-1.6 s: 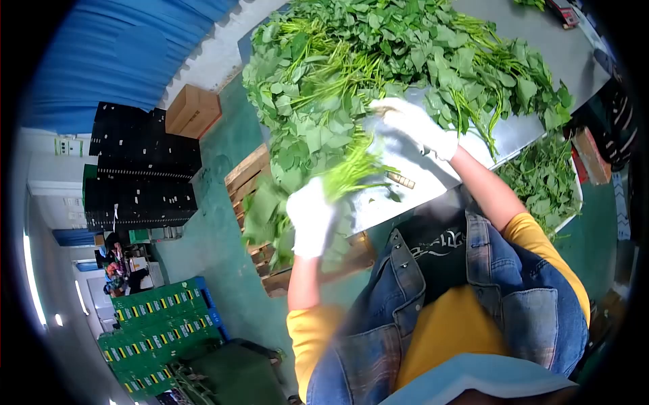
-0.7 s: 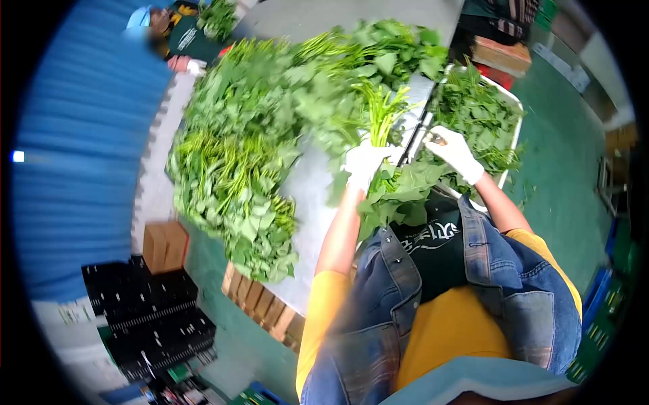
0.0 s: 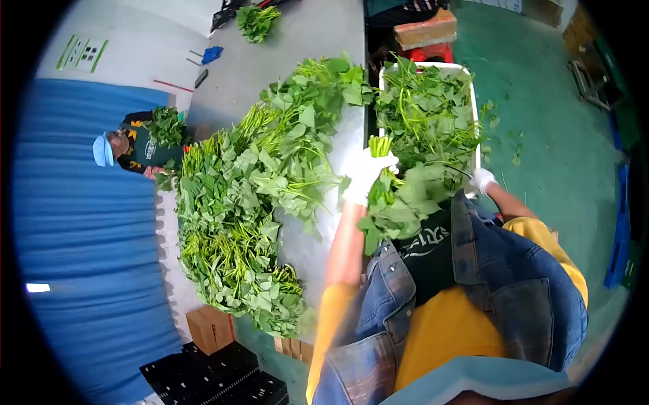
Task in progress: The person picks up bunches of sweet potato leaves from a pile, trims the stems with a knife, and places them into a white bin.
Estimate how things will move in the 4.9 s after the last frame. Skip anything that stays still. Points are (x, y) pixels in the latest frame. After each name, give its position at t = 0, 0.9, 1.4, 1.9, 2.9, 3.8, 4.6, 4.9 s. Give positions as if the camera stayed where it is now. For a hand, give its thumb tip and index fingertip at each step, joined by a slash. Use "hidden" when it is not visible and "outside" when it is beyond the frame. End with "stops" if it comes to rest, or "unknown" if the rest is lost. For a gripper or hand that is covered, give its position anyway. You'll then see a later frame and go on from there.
thick bunch of sweet potato leaves: (400, 194) (248, 287) (246, 267) (253, 182) (272, 69) stops
knife with a striped handle: (458, 171) (316, 264) (310, 270) stops
small bunch of long-stemmed sweet potato leaves: hidden hidden hidden hidden hidden (287, 191) (255, 188) (247, 210)
left hand: (396, 160)/(392, 156) (221, 304)/(221, 307) (274, 251)/(257, 235) (300, 182)/(283, 163) (343, 187)/(327, 172) (312, 240)/(305, 238) (287, 224)/(285, 219) (276, 206)/(274, 201)
right hand: (467, 182)/(471, 179) (324, 259)/(320, 256) (286, 268)/(266, 255) (285, 172)/(274, 164) (262, 75)/(253, 71) (309, 217)/(319, 208) (295, 214)/(297, 218) (301, 225)/(307, 228)

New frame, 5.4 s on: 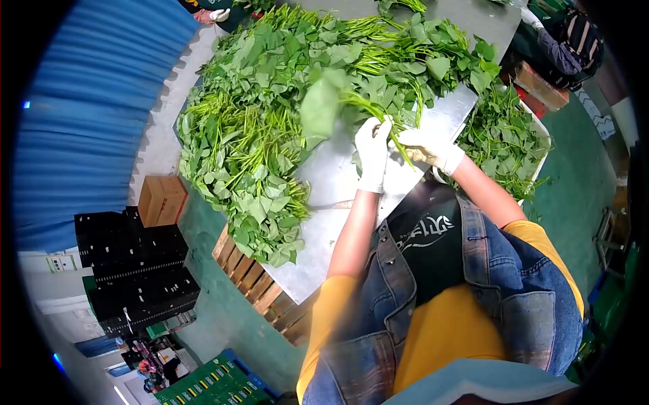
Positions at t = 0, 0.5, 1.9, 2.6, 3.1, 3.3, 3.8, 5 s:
small bunch of long-stemmed sweet potato leaves: (350, 103) (376, 95) (303, 127) (286, 175) (326, 118) (338, 111) (368, 104) (364, 99)
left hand: (390, 125)/(389, 127) (407, 128)/(404, 122) (342, 134)/(334, 127) (312, 158)/(315, 150) (374, 115)/(376, 109) (389, 118)/(388, 111) (412, 123)/(406, 116) (391, 117)/(395, 114)
right hand: (402, 139)/(395, 144) (418, 135)/(410, 136) (484, 102)/(472, 103) (419, 117)/(416, 131) (420, 147)/(425, 157) (422, 154)/(413, 154) (432, 125)/(421, 124) (410, 136)/(406, 142)

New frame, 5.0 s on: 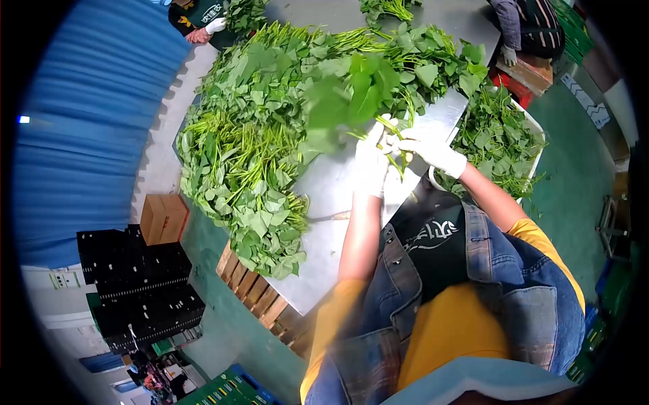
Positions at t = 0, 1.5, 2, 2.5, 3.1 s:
right hand: (401, 144)/(398, 150) (406, 152)/(404, 144) (399, 116)/(391, 105) (395, 116)/(389, 106) (400, 144)/(397, 141)

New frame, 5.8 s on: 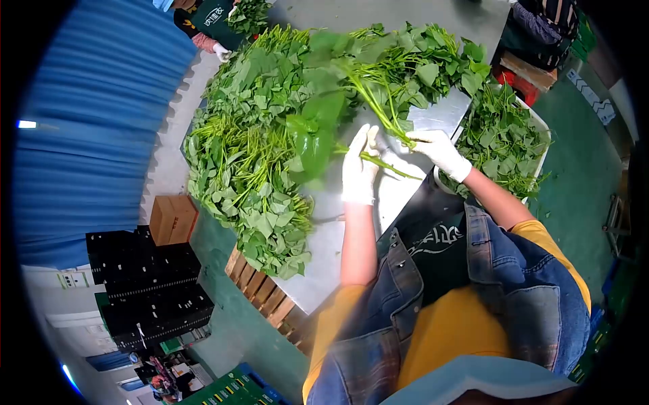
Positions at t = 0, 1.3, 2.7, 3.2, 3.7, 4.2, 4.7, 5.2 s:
small bunch of long-stemmed sweet potato leaves: (330, 144) (353, 140) (349, 152) (351, 157) (353, 157) (361, 148) (341, 154) (303, 157)
left hand: (369, 137)/(369, 129) (388, 141)/(386, 134) (379, 153)/(382, 141) (378, 164)/(376, 151) (389, 159)/(391, 150) (392, 162)/(392, 154) (388, 165)/(386, 157) (329, 151)/(328, 144)
right hand: (411, 147)/(402, 139) (471, 135)/(457, 135) (422, 142)/(426, 143) (465, 20)/(466, 24) (412, 167)/(413, 165) (414, 149)/(409, 128) (393, 149)/(383, 142) (502, 107)/(487, 96)

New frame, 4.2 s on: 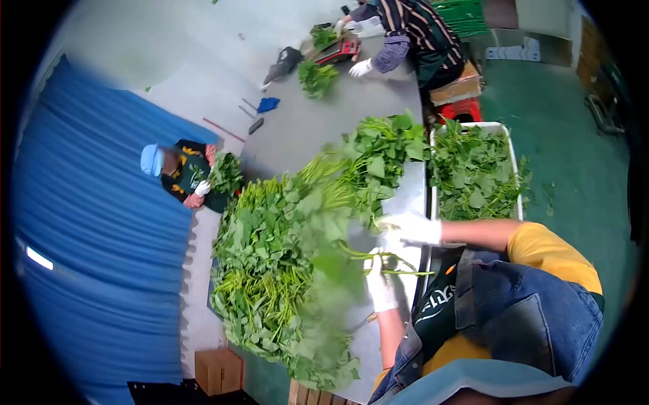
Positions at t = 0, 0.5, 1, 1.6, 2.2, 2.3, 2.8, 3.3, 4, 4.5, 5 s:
small bunch of long-stemmed sweet potato leaves: (350, 258) (336, 269) (310, 284) (320, 303) (313, 340) (312, 335) (321, 349) (310, 281) (309, 270) (315, 257) (318, 260)
left hand: (378, 256)/(376, 250) (374, 260)/(371, 255) (328, 271)/(326, 266) (331, 293)/(338, 284) (326, 324)/(329, 314) (322, 318)/(328, 308) (328, 335)/(338, 324) (333, 270)/(333, 270) (335, 266)/(335, 265) (344, 258)/(344, 256) (353, 256)/(344, 253)
right hand: (388, 238)/(378, 223) (373, 247)/(363, 246) (439, 154)/(423, 156) (353, 189)/(338, 178) (325, 174)/(321, 169) (344, 179)/(336, 172) (317, 176)/(304, 177) (328, 223)/(322, 229) (368, 268)/(360, 256) (345, 253)/(343, 254) (351, 255)/(351, 256)

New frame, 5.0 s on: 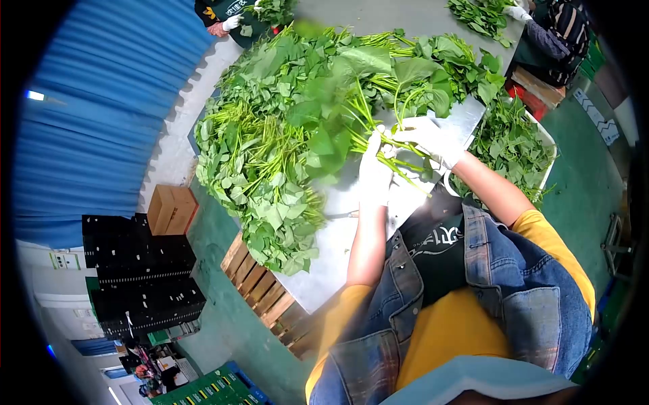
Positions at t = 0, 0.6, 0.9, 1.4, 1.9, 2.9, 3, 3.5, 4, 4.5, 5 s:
small bunch of long-stemmed sweet potato leaves: (353, 124) (362, 125) (316, 139) (366, 121) (362, 119) (394, 111) (394, 108) (325, 128) (278, 226) (286, 311) (283, 318)
left hand: (391, 141)/(384, 132) (375, 135)/(379, 133) (334, 138)/(339, 134) (387, 132)/(393, 130) (387, 132)/(393, 124) (421, 120)/(430, 115) (419, 120)/(428, 114) (345, 125)/(353, 121) (281, 225)/(282, 213) (300, 300)/(296, 295) (293, 306)/(297, 302)
right hand: (395, 138)/(391, 139) (449, 140)/(440, 138) (524, 120)/(501, 117) (398, 131)/(405, 122) (408, 118)/(404, 113) (440, 126)/(436, 122) (440, 126)/(435, 122) (474, 126)/(470, 122) (407, 127)/(399, 126) (294, 173)/(257, 150) (236, 185)/(192, 163)

